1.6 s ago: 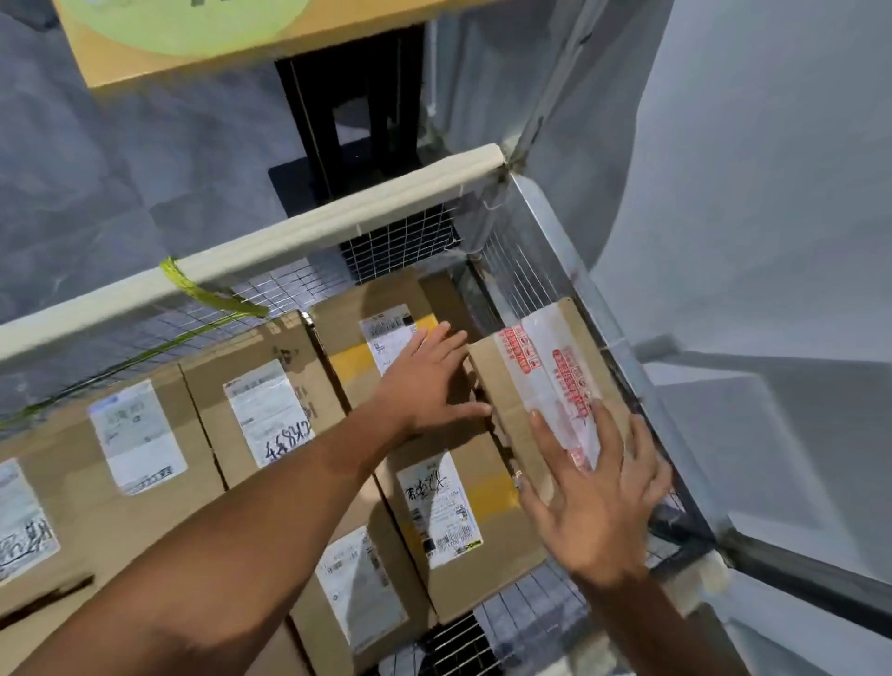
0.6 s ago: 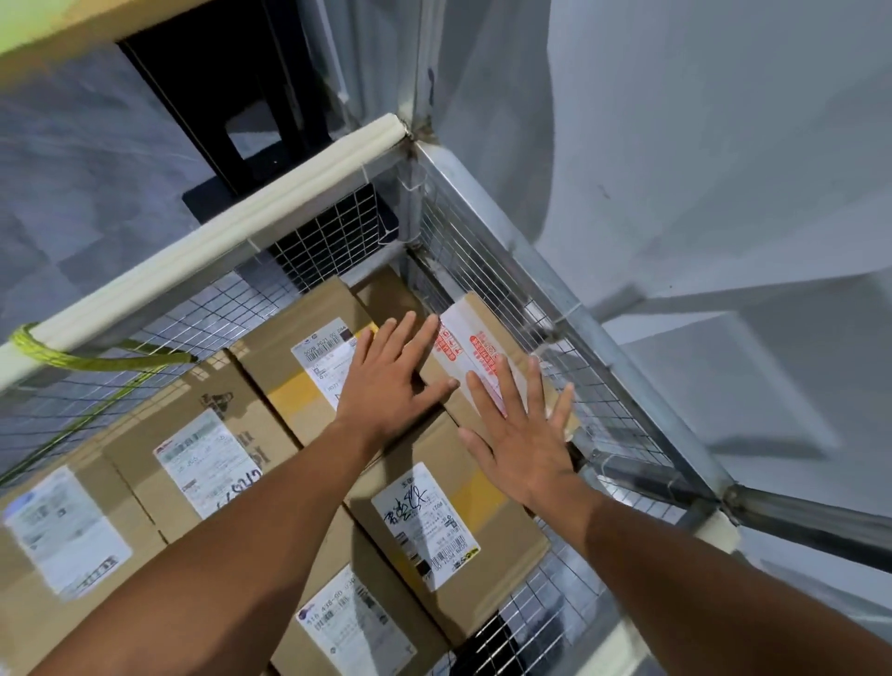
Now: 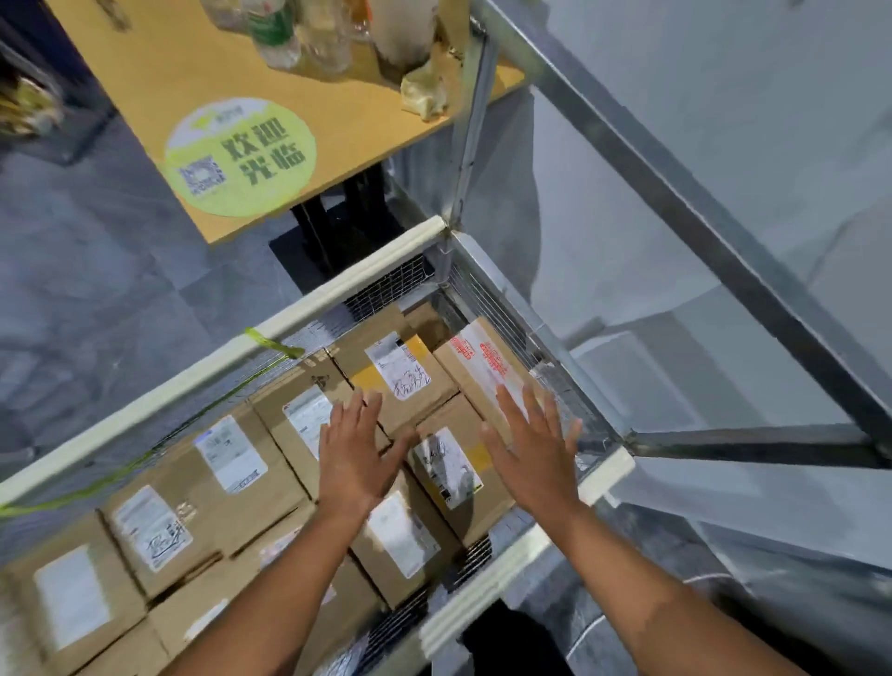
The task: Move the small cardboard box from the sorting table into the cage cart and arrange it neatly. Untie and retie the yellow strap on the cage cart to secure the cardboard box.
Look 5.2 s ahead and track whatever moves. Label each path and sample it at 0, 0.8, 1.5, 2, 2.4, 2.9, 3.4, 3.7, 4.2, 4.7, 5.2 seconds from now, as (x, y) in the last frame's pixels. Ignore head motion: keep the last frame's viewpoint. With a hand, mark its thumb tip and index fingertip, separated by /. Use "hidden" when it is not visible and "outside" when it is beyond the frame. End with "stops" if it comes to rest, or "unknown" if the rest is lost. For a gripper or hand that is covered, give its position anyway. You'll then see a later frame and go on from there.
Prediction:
yellow strap with hooks: (202, 411) (202, 411) (167, 462) (62, 448) (193, 411) (139, 484) (166, 534) (172, 551) (154, 582) (136, 574) (70, 623)
left hand: (411, 427)/(377, 391) (99, 452)/(74, 455) outside outside outside outside outside outside outside outside outside
right hand: (485, 425)/(501, 384) (191, 448)/(197, 390) (5, 465)/(41, 418) outside outside outside outside outside outside outside outside

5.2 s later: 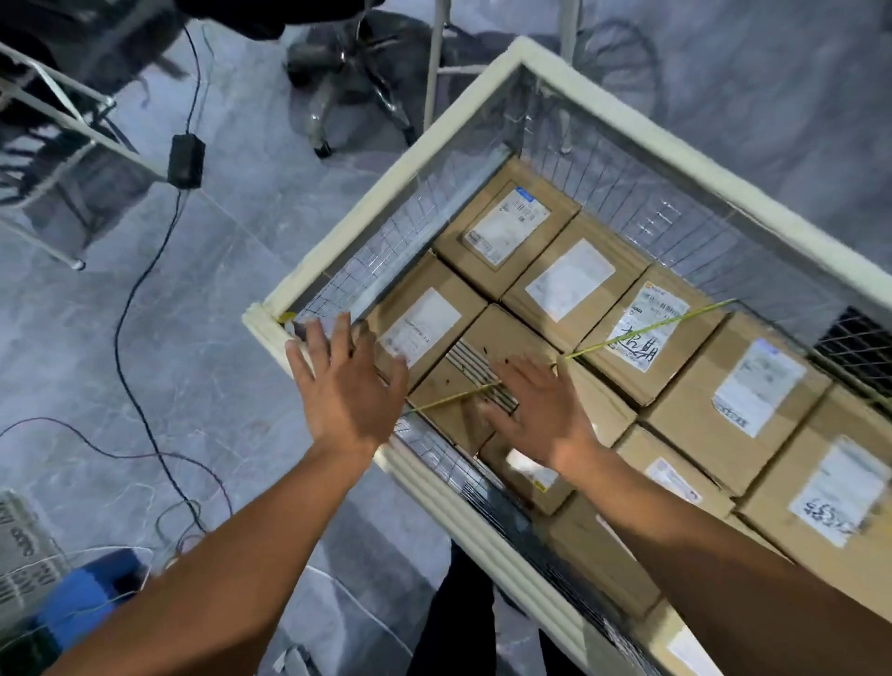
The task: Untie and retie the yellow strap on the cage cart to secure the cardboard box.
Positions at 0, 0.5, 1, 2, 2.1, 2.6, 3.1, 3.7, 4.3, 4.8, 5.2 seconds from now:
yellow strap with hooks: (641, 332) (641, 332) outside outside outside outside outside (835, 517) (830, 521) (842, 523) (839, 520)
left hand: (395, 350)/(369, 333) (722, 309)/(691, 279) outside outside outside outside outside outside outside outside outside
right hand: (480, 401)/(490, 360) outside outside outside outside outside outside outside outside outside outside

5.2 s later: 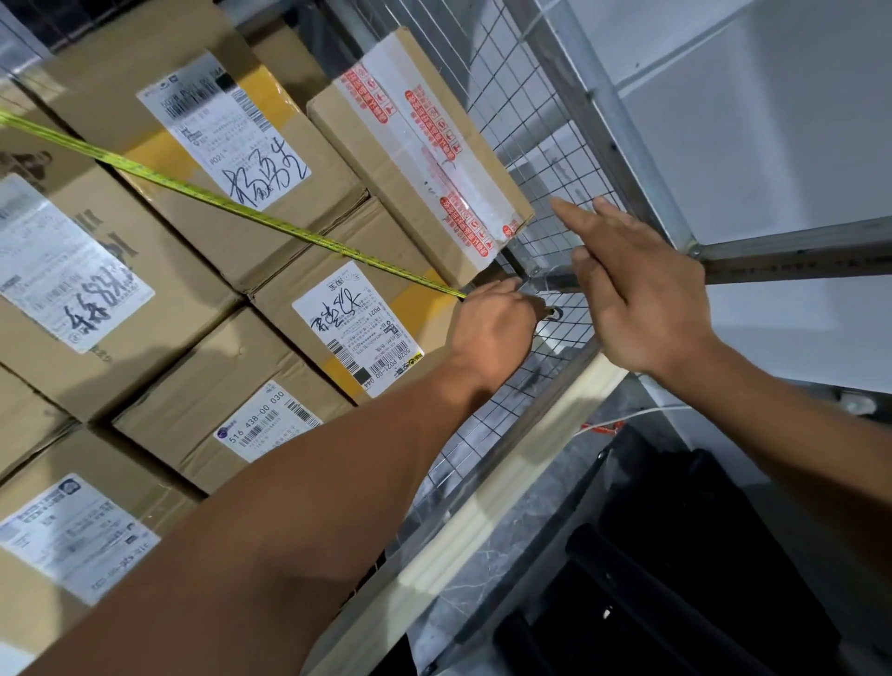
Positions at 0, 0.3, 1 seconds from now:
left hand: (523, 309)/(536, 315) (537, 296)/(545, 284) (513, 327)/(531, 321)
right hand: (593, 248)/(567, 201) (565, 253)/(560, 198) (570, 244)/(567, 201)

